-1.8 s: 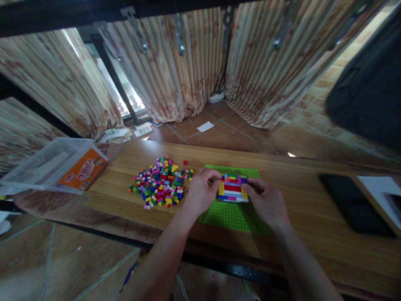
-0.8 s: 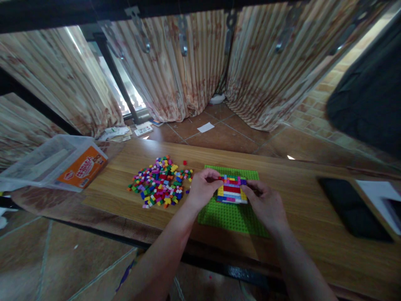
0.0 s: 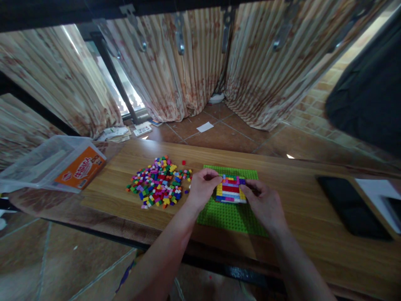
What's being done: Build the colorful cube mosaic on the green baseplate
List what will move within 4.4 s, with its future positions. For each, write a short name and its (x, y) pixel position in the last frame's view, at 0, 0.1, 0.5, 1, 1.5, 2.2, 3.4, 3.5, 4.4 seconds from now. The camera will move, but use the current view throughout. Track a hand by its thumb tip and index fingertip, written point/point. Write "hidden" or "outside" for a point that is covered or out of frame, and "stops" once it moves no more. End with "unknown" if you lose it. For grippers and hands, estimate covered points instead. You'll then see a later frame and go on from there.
small purple brick: hidden hidden hidden hidden hidden hidden (186, 192) (186, 192) (213, 179)
left hand: (223, 179)/(220, 178) (222, 178)/(220, 178) (223, 180)/(221, 179) (187, 183)/(190, 185) (191, 188)/(190, 190) (208, 182)/(211, 184) (183, 190)/(186, 192) (183, 194)/(186, 195) (212, 183)/(215, 182)

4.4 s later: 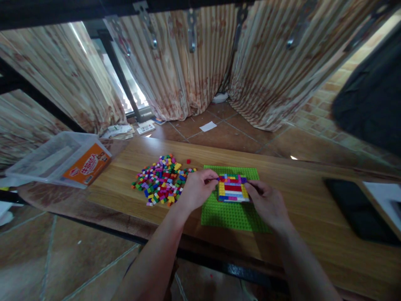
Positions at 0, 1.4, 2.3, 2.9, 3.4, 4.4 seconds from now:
small purple brick: (218, 178) (223, 179) (226, 174) stops
left hand: (217, 182)/(221, 181) (221, 176)/(220, 182) (223, 175)/(228, 174) (231, 193)/(227, 175) (226, 190)/(223, 174) (186, 179)/(184, 177)
right hand: (246, 183)/(242, 183) (246, 183)/(242, 183) (251, 183)/(245, 185) (252, 177)/(244, 181) (261, 173)/(247, 180) (256, 177)/(250, 181)

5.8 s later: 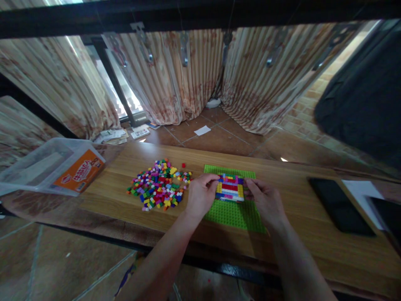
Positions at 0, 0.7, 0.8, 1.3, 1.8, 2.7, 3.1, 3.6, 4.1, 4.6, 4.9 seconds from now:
left hand: (217, 181)/(222, 180) (220, 180)/(225, 183) (220, 180)/(225, 182) (220, 184)/(225, 183) (216, 187)/(223, 181) (152, 181)/(153, 181) (154, 181)/(157, 180) (169, 175)/(173, 174) (204, 186)/(211, 187) (213, 187)/(219, 187) (213, 188)/(219, 186)
right hand: (245, 178)/(241, 182) (245, 180)/(241, 182) (245, 180)/(241, 182) (240, 182)/(239, 182) stops

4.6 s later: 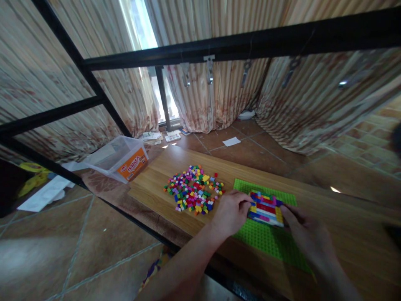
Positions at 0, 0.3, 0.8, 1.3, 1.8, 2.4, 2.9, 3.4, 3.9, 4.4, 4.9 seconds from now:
left hand: (249, 203)/(255, 205) (248, 204)/(256, 203) (251, 200)/(256, 201) (249, 200)/(256, 199) (248, 198)/(253, 198) (250, 198)/(255, 200) (251, 197)/(255, 201) (251, 199)/(256, 204) (183, 183)/(186, 183) (175, 203)/(177, 197) (175, 198)/(176, 197)
right hand: (281, 207)/(278, 206) (281, 206)/(278, 206) (280, 205)/(275, 204) (280, 204)/(275, 203) (268, 206)/(261, 205) (263, 202)/(259, 205) (263, 201)/(260, 203) (263, 204)/(258, 206) (286, 212)/(284, 212) (276, 211)/(274, 212) (277, 210)/(275, 208)

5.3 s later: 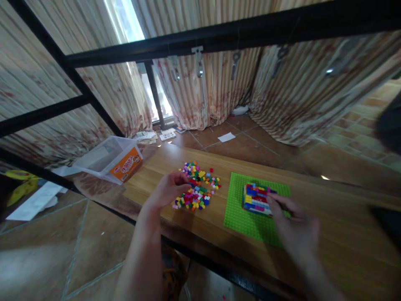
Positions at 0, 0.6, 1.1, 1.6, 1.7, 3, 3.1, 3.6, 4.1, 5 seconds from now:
small blue brick: hidden (258, 208) (282, 196) (273, 194) stops
left hand: (194, 187)/(189, 186) (263, 203)/(253, 209) (267, 201)/(266, 200) (284, 219)/(272, 196) (283, 218)/(271, 195) (279, 218)/(273, 196) (279, 218)/(272, 195) (260, 200)/(262, 195) (223, 182)/(228, 184) (183, 190)/(185, 189)
right hand: (270, 199)/(267, 198) (260, 214)/(254, 206) (290, 200)/(283, 196) (276, 195)/(275, 192) (275, 194)/(276, 191) (274, 194)/(279, 193) (274, 194)/(278, 193) (284, 195)/(286, 196) (279, 198)/(281, 199) (273, 198)/(273, 198)

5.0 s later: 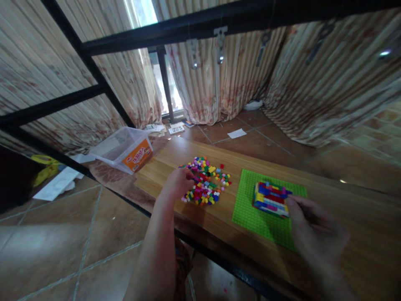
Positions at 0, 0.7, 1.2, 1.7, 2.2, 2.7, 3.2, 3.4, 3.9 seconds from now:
small blue brick: hidden (277, 204) (299, 200) (289, 198) stops
left hand: (191, 183)/(194, 182) (274, 205)/(278, 206) (281, 208)/(283, 197) (291, 223)/(288, 200) (290, 223)/(288, 202) (286, 224)/(284, 202) (286, 224)/(284, 201) (283, 217)/(284, 209) (206, 185)/(208, 189)
right hand: (289, 199)/(288, 198) (281, 208)/(276, 202) (302, 204)/(296, 201) (292, 200)/(288, 197) (294, 194)/(290, 195) (291, 194)/(290, 195) (289, 194)/(291, 195) (290, 196)/(289, 198) (301, 195)/(299, 197)

